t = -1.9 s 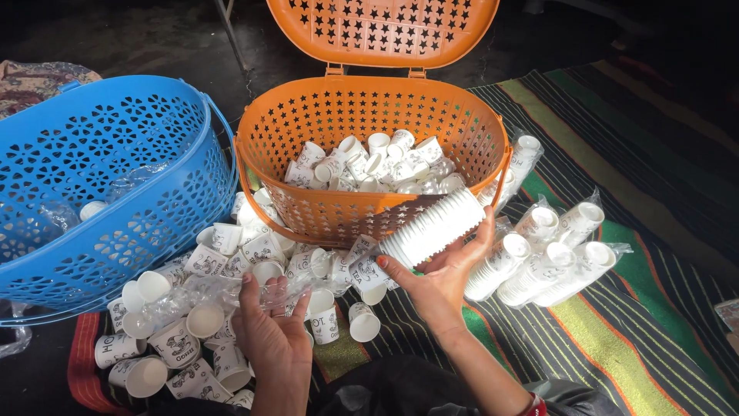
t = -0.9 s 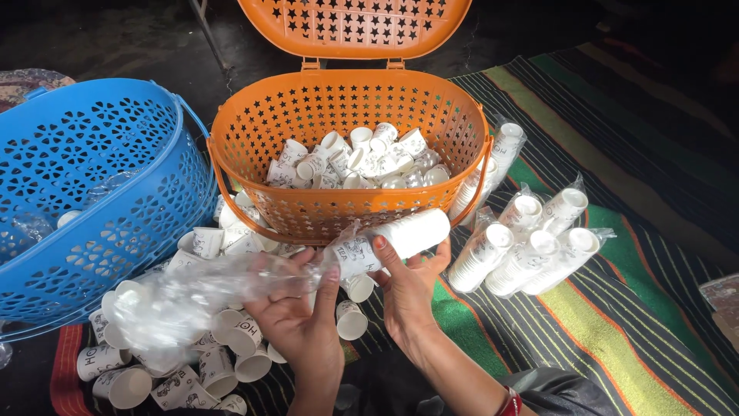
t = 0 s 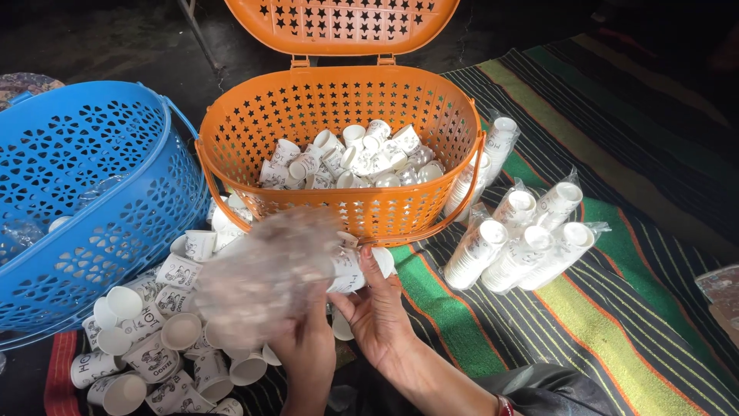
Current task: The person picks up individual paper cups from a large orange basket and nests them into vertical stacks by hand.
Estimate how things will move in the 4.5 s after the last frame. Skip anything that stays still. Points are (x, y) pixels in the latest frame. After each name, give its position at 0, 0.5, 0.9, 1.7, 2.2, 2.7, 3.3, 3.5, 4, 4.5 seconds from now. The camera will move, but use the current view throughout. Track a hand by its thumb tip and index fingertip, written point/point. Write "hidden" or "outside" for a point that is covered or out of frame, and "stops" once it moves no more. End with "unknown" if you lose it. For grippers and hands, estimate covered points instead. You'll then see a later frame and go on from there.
tall stack of paper cups: (356, 269) (341, 278) (321, 271) (298, 247) (326, 242) (321, 275) (310, 272) (306, 265) (299, 242) (293, 251)
clear plastic sleeve: (268, 275) (244, 194) (235, 168) (247, 169) (321, 186) (275, 262) (275, 255) (286, 244) (292, 233) (288, 246)
left hand: (318, 283)/(297, 259) (331, 273)/(299, 252) (335, 259)/(304, 247) (354, 263)/(324, 249) (367, 268)/(335, 252) (351, 294)/(304, 233) (336, 253)/(295, 232) (356, 255)/(320, 240) (366, 270)/(349, 250) (248, 218)/(205, 184)
right hand: (369, 251)/(353, 248) (363, 259)/(343, 256) (383, 262)/(354, 264) (386, 276)/(335, 287) (384, 266)/(345, 258) (380, 247)/(355, 245) (377, 253)/(351, 249) (376, 256)/(351, 251) (386, 253)/(350, 254) (368, 259)/(343, 256)

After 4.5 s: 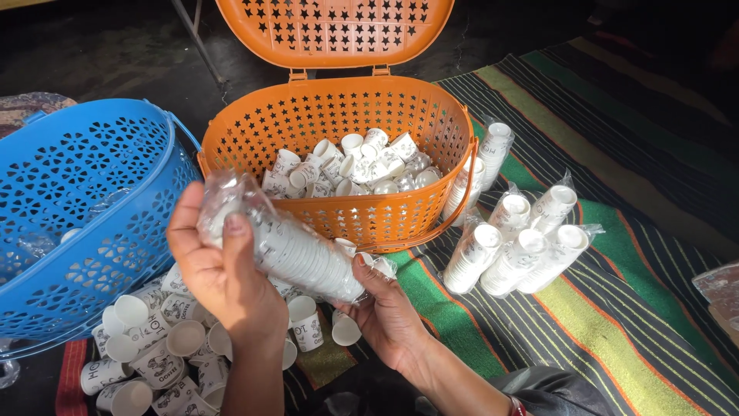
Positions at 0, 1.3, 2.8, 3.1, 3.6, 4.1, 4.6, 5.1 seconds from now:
tall stack of paper cups: (286, 250) (259, 263) (266, 239) (285, 243) (282, 245) (309, 248) (309, 252) (368, 256)
clear plastic sleeve: (282, 245) (255, 262) (266, 239) (283, 243) (279, 246) (306, 248) (309, 252) (368, 256)
left hand: (239, 217)/(200, 186) (310, 256)/(270, 238) (333, 273)/(285, 231) (324, 265)/(275, 238) (316, 267)/(264, 234) (340, 274)/(247, 225) (334, 283)/(215, 230) (394, 293)/(310, 243)
right hand: (362, 257)/(338, 255) (357, 272)/(344, 264) (356, 272)/(346, 256) (370, 264)/(360, 246) (356, 277)/(350, 256) (356, 271)/(363, 256) (360, 267)/(366, 259) (394, 307)/(371, 245)

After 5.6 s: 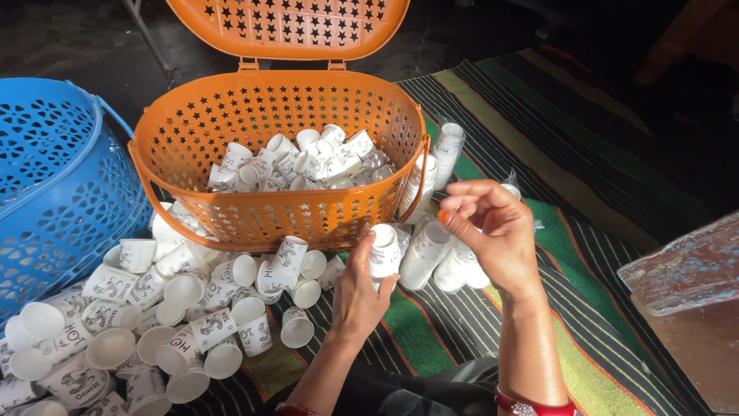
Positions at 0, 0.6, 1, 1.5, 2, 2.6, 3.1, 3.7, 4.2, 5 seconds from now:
left hand: (395, 276)/(366, 233) (403, 282)/(366, 229) (354, 310)/(313, 259) (232, 205)/(221, 187) (280, 141)/(274, 123) (299, 161)/(299, 143) (302, 159)/(303, 141) (293, 136)/(301, 138) (309, 151)/(294, 127) (284, 238)/(301, 213)
right hand: (442, 216)/(450, 190) (453, 194)/(465, 182) (379, 230)/(390, 213) (287, 304)/(301, 289) (283, 293)/(297, 276) (291, 293)/(302, 279) (288, 294)/(298, 282) (288, 298)/(298, 284) (289, 298)/(301, 283) (278, 290)/(295, 238)

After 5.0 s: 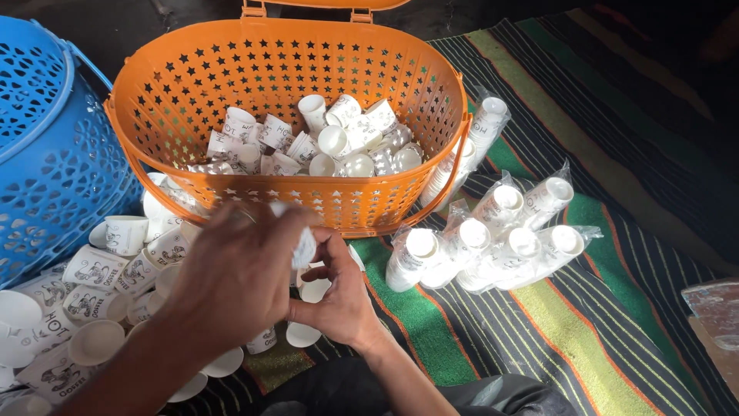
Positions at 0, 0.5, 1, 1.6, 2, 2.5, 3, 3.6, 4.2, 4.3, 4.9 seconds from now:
white printed paper cup: (296, 237) (307, 275) (311, 272) (309, 272) (308, 275) (310, 271) (309, 272) (316, 275) (306, 278) stops
white printed paper cup: hidden hidden hidden hidden hidden (312, 71) (273, 142) (299, 258) (305, 276) stops
left hand: (286, 250)/(310, 220) (335, 165)/(315, 160) (312, 148)/(302, 116) (314, 159)/(328, 140) (309, 159)/(319, 120) (323, 82)/(301, 67) (283, 156)/(281, 132) (303, 269)/(305, 239) (299, 209)/(288, 205) (297, 140)/(288, 129) (325, 185)/(331, 162)
right hand: (276, 306)/(300, 239) (273, 299)/(288, 258) (277, 295)/(298, 256) (274, 295)/(294, 259) (273, 299)/(293, 261) (277, 294)/(297, 258) (277, 294)/(296, 258) (283, 283)/(297, 252) (273, 296)/(296, 251) stops

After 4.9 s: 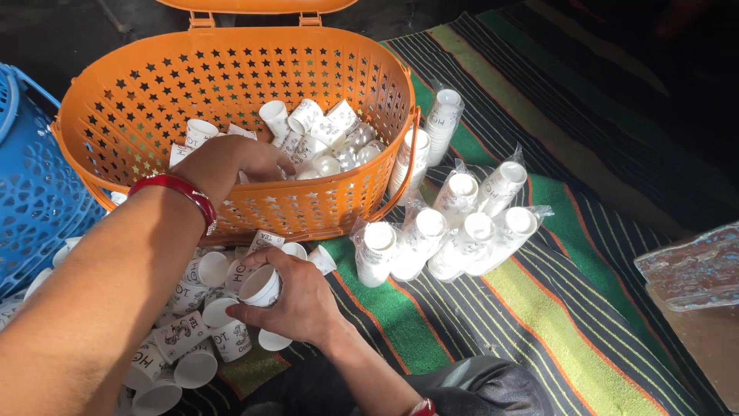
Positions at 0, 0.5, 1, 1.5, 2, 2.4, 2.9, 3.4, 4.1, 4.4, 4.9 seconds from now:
white printed paper cup: hidden (281, 137) (265, 112) (191, 190) (240, 270) (257, 275) (274, 286) (260, 282) (262, 278) stops
white printed paper cup: hidden hidden hidden hidden hidden hidden hidden hidden (291, 137) (282, 122) (219, 184)
left hand: (287, 192)/(293, 168) (254, 151)/(285, 125) (279, 139)/(260, 107) (181, 193)/(182, 181) (246, 282)/(244, 266) (249, 280)/(250, 266) (268, 267)/(261, 274) (297, 137)/(269, 106) (271, 156)/(292, 146) (280, 138)/(280, 116) (227, 193)/(220, 188)
right hand: (233, 315)/(251, 263) (232, 318)/(252, 267) (234, 317)/(253, 267) (234, 309)/(256, 263) (240, 301)/(256, 260) (238, 294)/(255, 262) (242, 294)/(246, 260) (230, 313)/(250, 273) (232, 311)/(255, 272) stops

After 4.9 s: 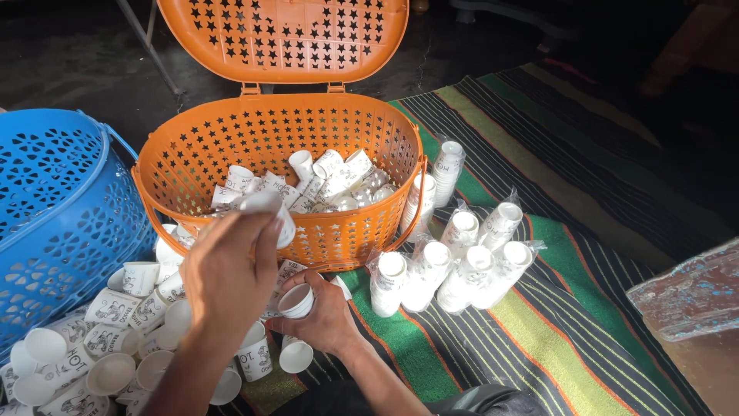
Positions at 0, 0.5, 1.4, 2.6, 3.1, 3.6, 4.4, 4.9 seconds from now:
white printed paper cup: (297, 303) (299, 301) (300, 288) stops
white printed paper cup: (270, 216) (283, 285) (292, 283) (293, 284) (291, 283) (288, 285) (288, 289) (295, 288)
white printed paper cup: hidden hidden hidden hidden (314, 184) (286, 224) (271, 275) (289, 284)
left hand: (276, 223)/(270, 219) (288, 295)/(284, 287) (336, 208)/(326, 170) (330, 230)/(336, 218) (311, 194)/(323, 168) (272, 241)/(273, 234) (274, 289)/(260, 282) (289, 299)/(284, 292)
right hand: (270, 326)/(288, 289) (272, 314)/(306, 264) (276, 311)/(297, 274) (278, 315)/(296, 277) stops

